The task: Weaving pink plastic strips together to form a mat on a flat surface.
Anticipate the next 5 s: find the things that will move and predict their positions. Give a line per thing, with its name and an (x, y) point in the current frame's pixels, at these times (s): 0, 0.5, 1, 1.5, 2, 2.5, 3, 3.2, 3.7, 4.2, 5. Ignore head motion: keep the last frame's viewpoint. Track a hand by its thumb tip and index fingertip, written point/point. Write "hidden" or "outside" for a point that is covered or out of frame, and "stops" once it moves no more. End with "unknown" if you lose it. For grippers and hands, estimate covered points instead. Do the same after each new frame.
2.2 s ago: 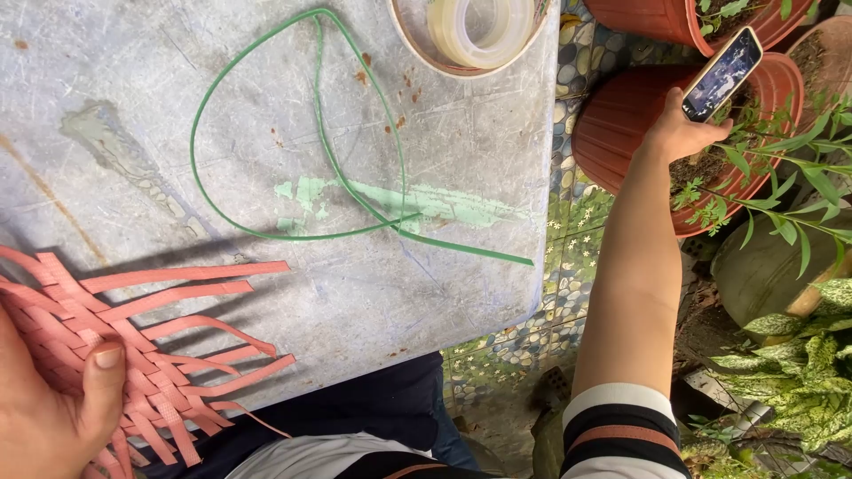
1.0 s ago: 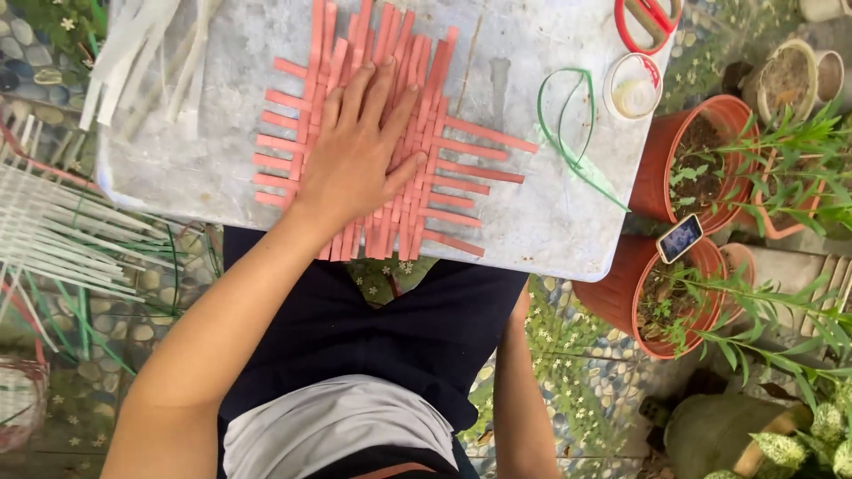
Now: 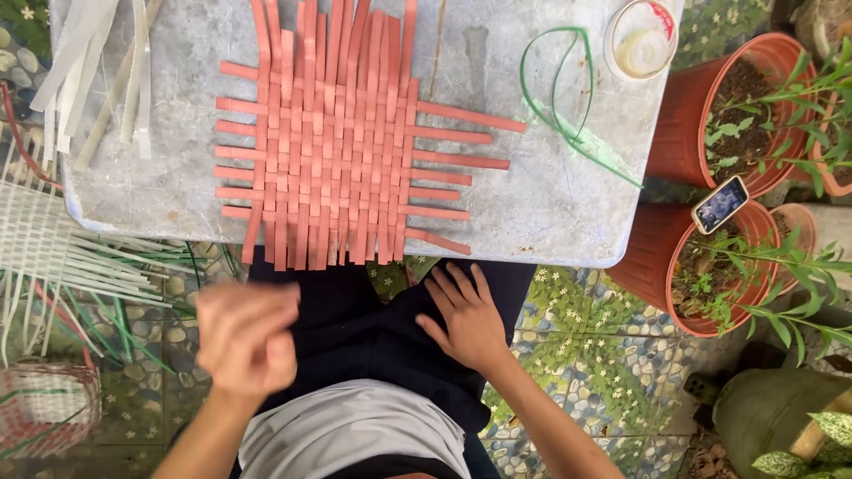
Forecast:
pink woven strip mat: (335, 146) (335, 146) (335, 146) (335, 146) (335, 146) (335, 146) (331, 119) (334, 121) (351, 116) (344, 120) (351, 124)
left hand: (292, 328)/(292, 311) (337, 281)/(293, 232) (391, 240)/(387, 230) (399, 242)/(402, 233) (393, 225)/(409, 216) (387, 347)/(373, 355) (330, 159)/(298, 83) (339, 159)/(308, 82) (338, 150)/(310, 85) (330, 147)/(305, 85) (325, 198)/(339, 123)
right hand: (418, 318)/(431, 280) (476, 296)/(486, 259) (391, 263)/(396, 265) (369, 256)/(378, 243) (316, 297)/(377, 266) (364, 244)/(366, 236) (332, 168)/(342, 103) (377, 147)/(380, 99) (394, 140)/(412, 81) (388, 194)/(400, 143) (410, 203)/(398, 159)

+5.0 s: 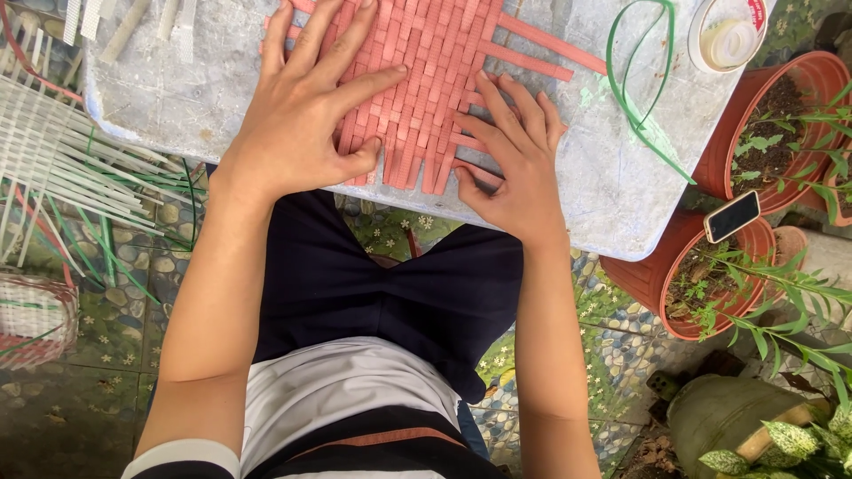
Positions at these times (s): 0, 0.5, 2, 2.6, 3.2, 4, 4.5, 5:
pink woven strip mat: (410, 77) (405, 75) (393, 74) (394, 67) (390, 65) (395, 69) stops
left hand: (371, 152)/(403, 72) (375, 143)/(403, 75) (323, 107)/(350, 64) (322, 139)/(352, 67) (321, 129)/(347, 69) (336, 93)/(342, 71) (343, 89)/(341, 79) (390, 145)/(395, 68)
right hand: (455, 172)/(454, 124) (457, 169)/(455, 124) (518, 178)/(518, 163) (415, 159)/(409, 98) (414, 147)/(408, 102) (416, 129)/(414, 109) (410, 127)/(414, 97) (480, 158)/(489, 127)

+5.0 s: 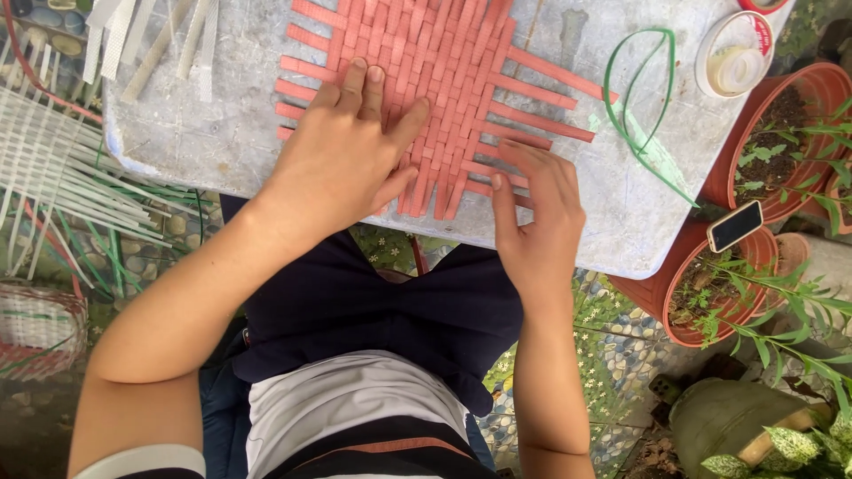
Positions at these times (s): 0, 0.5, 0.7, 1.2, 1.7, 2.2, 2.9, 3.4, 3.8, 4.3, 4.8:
left hand: (404, 165)/(410, 92) (413, 185)/(420, 96) (414, 184)/(418, 98) (414, 182)/(419, 99) (415, 182)/(422, 103) (416, 188)/(423, 111) (458, 179)/(419, 108) (445, 175)/(424, 102) stops
right hand: (494, 180)/(502, 151) (470, 178)/(485, 140) (470, 165)/(482, 136) (460, 155)/(472, 133) (479, 169)/(474, 133) (481, 188)/(476, 145) (528, 197)/(533, 194) (519, 191)/(530, 179) (569, 171)/(566, 162) (513, 153)/(517, 149) (542, 154)/(562, 129)

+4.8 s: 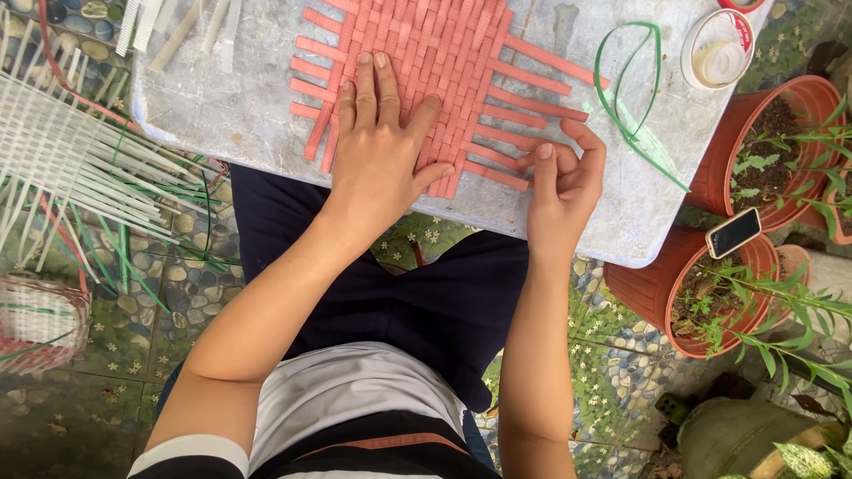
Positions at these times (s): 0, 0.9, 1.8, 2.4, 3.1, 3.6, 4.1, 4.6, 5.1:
right hand: (544, 149)/(564, 125) (467, 142)/(461, 101) (455, 114)/(462, 120) (442, 114)/(451, 125) (453, 115)/(462, 123) (456, 118)/(454, 114) (463, 122)/(470, 115) (503, 120)/(496, 103) (459, 169)/(472, 120)

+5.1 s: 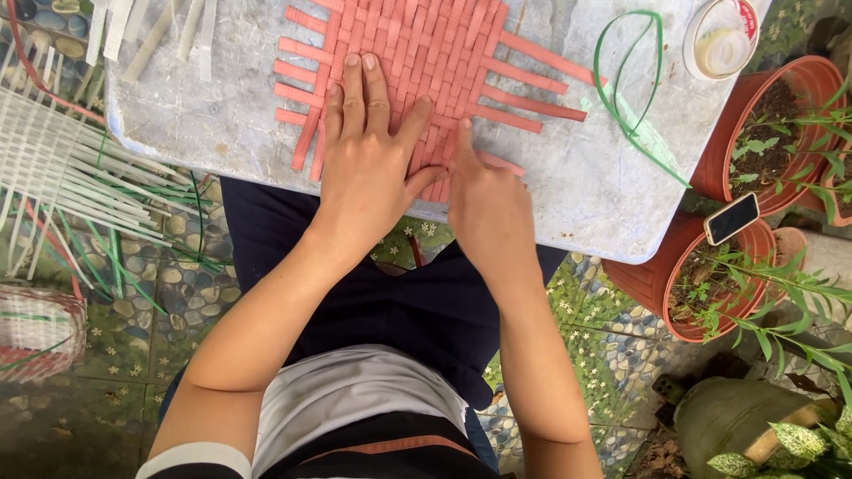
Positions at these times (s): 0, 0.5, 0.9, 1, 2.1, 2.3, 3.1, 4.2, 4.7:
right hand: (456, 177)/(468, 125) (443, 197)/(469, 139) (540, 214)/(550, 187) (576, 204)/(583, 186) (533, 156)/(553, 139) (518, 183)/(523, 164) (474, 157)/(464, 138) (457, 143)/(466, 153) (442, 143)/(452, 152)

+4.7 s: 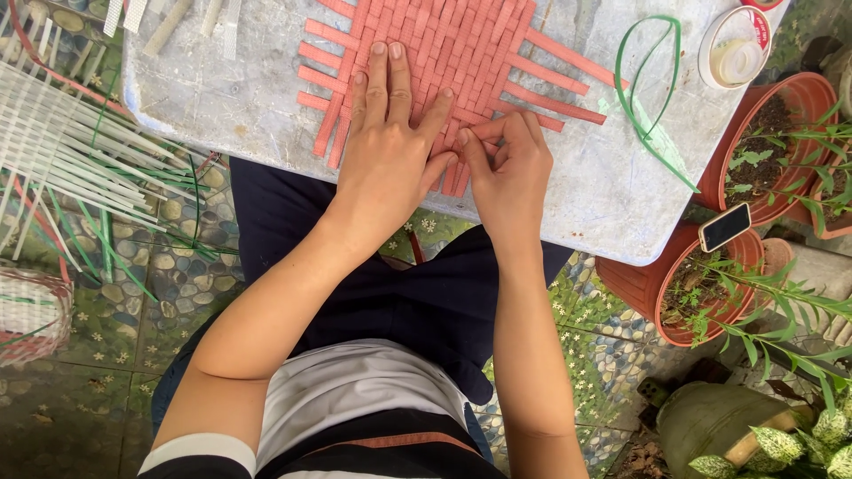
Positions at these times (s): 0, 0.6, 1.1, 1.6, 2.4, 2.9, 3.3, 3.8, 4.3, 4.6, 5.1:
left hand: (449, 156)/(444, 93) (452, 155)/(445, 90) (455, 154)/(443, 92) (455, 156)/(428, 69) (452, 155)/(447, 91) (452, 153)/(446, 91) (446, 148)/(435, 79) (443, 141)/(421, 74) stops
right hand: (463, 134)/(473, 143) (470, 148)/(473, 138) (474, 146)/(483, 136) (474, 144)/(479, 138) (475, 145)/(478, 141) (480, 145)/(491, 152) (456, 129)/(477, 155) (450, 127)/(466, 151) (444, 123)/(451, 133) (445, 121)/(454, 132) (465, 138)/(457, 124)

